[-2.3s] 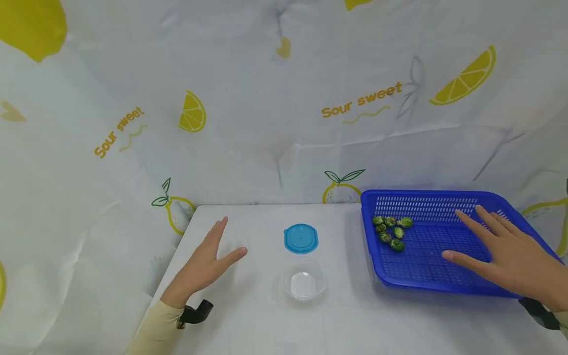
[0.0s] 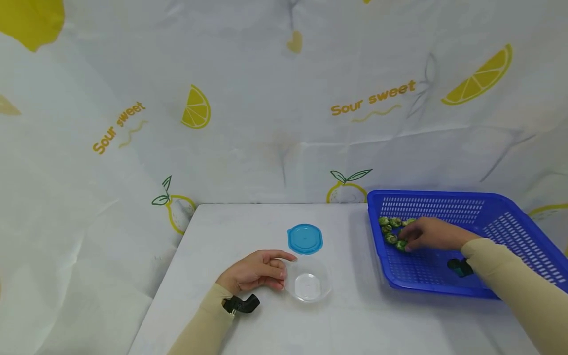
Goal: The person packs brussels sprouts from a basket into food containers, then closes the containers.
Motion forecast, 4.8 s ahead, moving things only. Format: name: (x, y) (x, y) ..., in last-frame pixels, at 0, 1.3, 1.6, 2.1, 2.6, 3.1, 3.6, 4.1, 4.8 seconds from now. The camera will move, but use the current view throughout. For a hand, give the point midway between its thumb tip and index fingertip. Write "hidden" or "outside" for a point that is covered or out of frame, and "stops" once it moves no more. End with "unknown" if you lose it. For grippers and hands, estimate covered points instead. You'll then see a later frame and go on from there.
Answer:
green brussels sprout: (402, 246) (407, 233) (387, 231) (337, 242) (308, 260) (301, 274) (299, 281) (301, 285) (301, 285)
right hand: (410, 247) (415, 236) (394, 234) (343, 247) (313, 263) (307, 279) (305, 278) (319, 266) (402, 224)

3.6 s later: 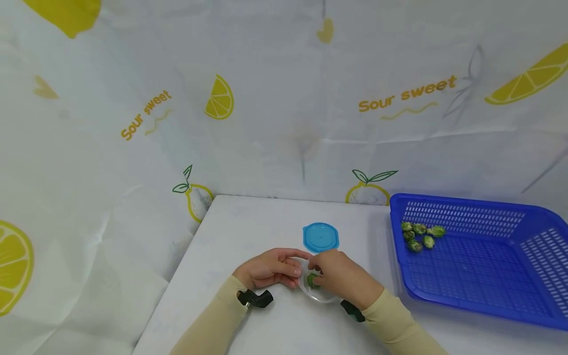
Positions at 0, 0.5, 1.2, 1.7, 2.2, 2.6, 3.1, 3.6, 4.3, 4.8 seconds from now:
pale elongated brussels sprout: (437, 232) (437, 232) (437, 232) (437, 232) (437, 232) (437, 232) (437, 233) (436, 233) (448, 237) (401, 241)
right hand: (319, 279) (335, 268) (428, 231) (454, 228) (453, 231) (452, 232) (453, 236) (448, 237) (459, 239) (409, 245)

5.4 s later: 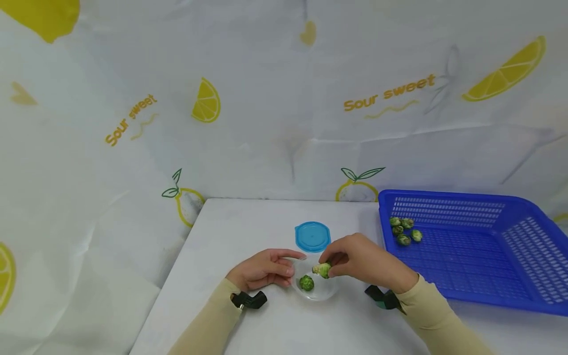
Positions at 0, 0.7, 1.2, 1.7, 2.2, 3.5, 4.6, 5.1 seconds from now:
pale elongated brussels sprout: (323, 269) (315, 287) stops
small green brussels sprout: (416, 236) (416, 236) (416, 236) (416, 236) hidden (416, 237) (422, 233) (404, 222)
right hand: (331, 272) (322, 291) (322, 293) (323, 289) (381, 245) (423, 237) (430, 234) (409, 222)

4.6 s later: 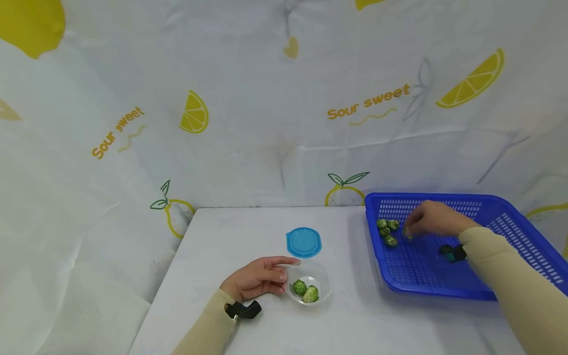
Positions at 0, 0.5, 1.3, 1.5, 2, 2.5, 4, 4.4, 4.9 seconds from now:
small green brussels sprout: (407, 233) (390, 222) (315, 254) (310, 261) (303, 269) (303, 272) (314, 279) stops
right hand: (414, 233) (394, 222) (321, 257) (314, 263) (308, 272) (307, 275) (401, 232) (397, 239) (399, 242)

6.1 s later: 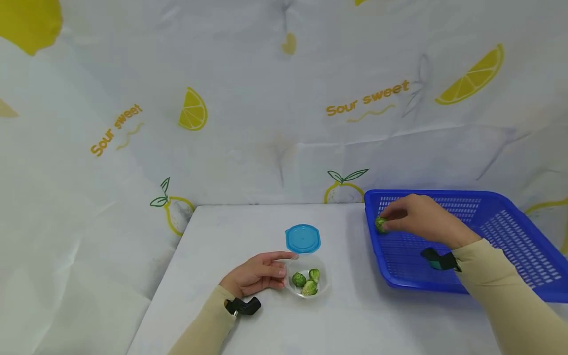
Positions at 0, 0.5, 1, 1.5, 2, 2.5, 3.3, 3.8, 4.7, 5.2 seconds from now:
green brussels sprout: (381, 225) (334, 234) (309, 255) (304, 262) (304, 264) (302, 268) stops
right hand: (387, 225) (340, 236) (316, 256) (310, 264) (310, 266) (310, 265) (372, 226) (403, 217) (401, 224) (407, 222)

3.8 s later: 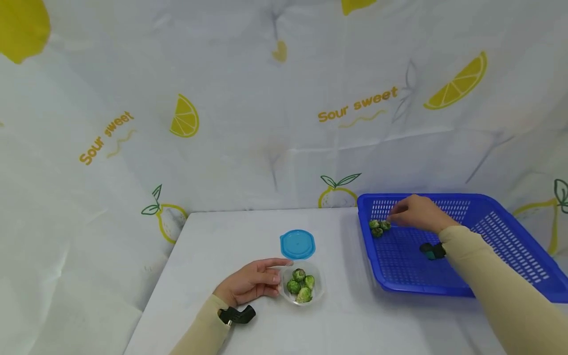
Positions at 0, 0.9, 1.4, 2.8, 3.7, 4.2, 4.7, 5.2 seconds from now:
light green brussels sprout: (385, 225) (385, 226) (390, 227) (324, 245) (292, 284) (292, 290) (295, 292) (297, 293)
right hand: (396, 220) (394, 227) (400, 225) (332, 243) (299, 284) (299, 291) (306, 285) (356, 239)

